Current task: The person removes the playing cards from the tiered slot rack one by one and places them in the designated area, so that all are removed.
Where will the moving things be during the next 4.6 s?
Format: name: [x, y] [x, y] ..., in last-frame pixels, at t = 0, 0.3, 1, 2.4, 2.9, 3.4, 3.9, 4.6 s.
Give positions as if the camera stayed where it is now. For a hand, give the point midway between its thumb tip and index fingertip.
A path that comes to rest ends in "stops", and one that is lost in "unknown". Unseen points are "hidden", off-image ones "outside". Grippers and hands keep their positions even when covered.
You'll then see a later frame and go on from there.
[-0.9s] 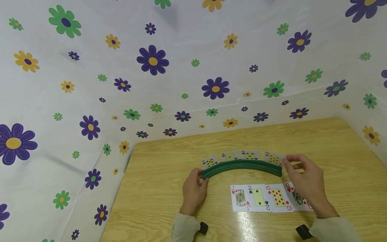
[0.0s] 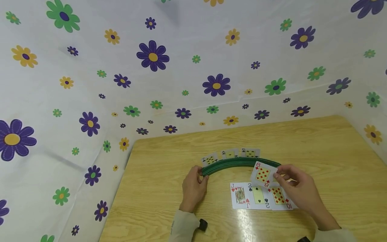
eight of diamonds playing card: [263, 175] [251, 192] [246, 210] [244, 223] stops
right hand: [273, 172] [261, 185] [252, 199] [250, 210] [252, 197] [259, 171] [260, 156] [258, 152]

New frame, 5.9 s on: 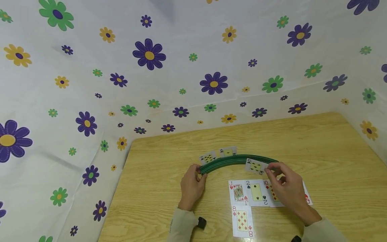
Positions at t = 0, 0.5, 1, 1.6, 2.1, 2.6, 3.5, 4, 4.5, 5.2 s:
five of clubs playing card: [256, 167] [261, 180] [262, 191] [263, 211] [262, 218] stops
right hand: [266, 168] [270, 180] [270, 188] [268, 198] [267, 205] [259, 192] [241, 161] [238, 151] stops

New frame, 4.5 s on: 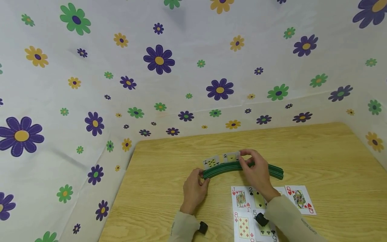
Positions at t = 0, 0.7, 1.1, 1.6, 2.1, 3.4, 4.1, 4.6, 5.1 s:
ace of clubs playing card: [232, 158] [232, 158] [240, 164] [257, 175] [268, 186] [284, 208] [286, 219] [287, 223] [286, 223]
right hand: [239, 154] [240, 155] [249, 162] [265, 170] [277, 179] [292, 199] [293, 207] stops

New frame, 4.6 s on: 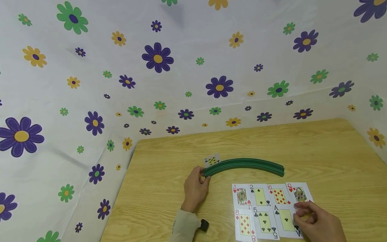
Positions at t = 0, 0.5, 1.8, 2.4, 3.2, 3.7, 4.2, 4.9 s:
right hand: [292, 208] [293, 207] [263, 184] [249, 165] [228, 159] [221, 158] [218, 156] [222, 156]

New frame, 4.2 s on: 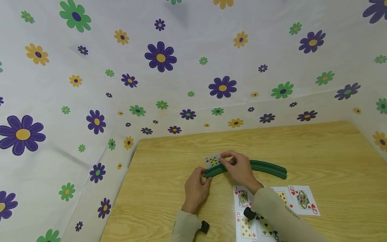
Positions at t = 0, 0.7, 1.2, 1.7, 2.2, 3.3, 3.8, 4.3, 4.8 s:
seven of clubs playing card: [213, 161] [217, 160] [230, 162] [242, 166] [255, 175] [289, 200] [301, 209] [309, 216] [314, 223]
right hand: [220, 157] [224, 157] [237, 159] [249, 162] [261, 169] [296, 192] [308, 200] [317, 209] [324, 217]

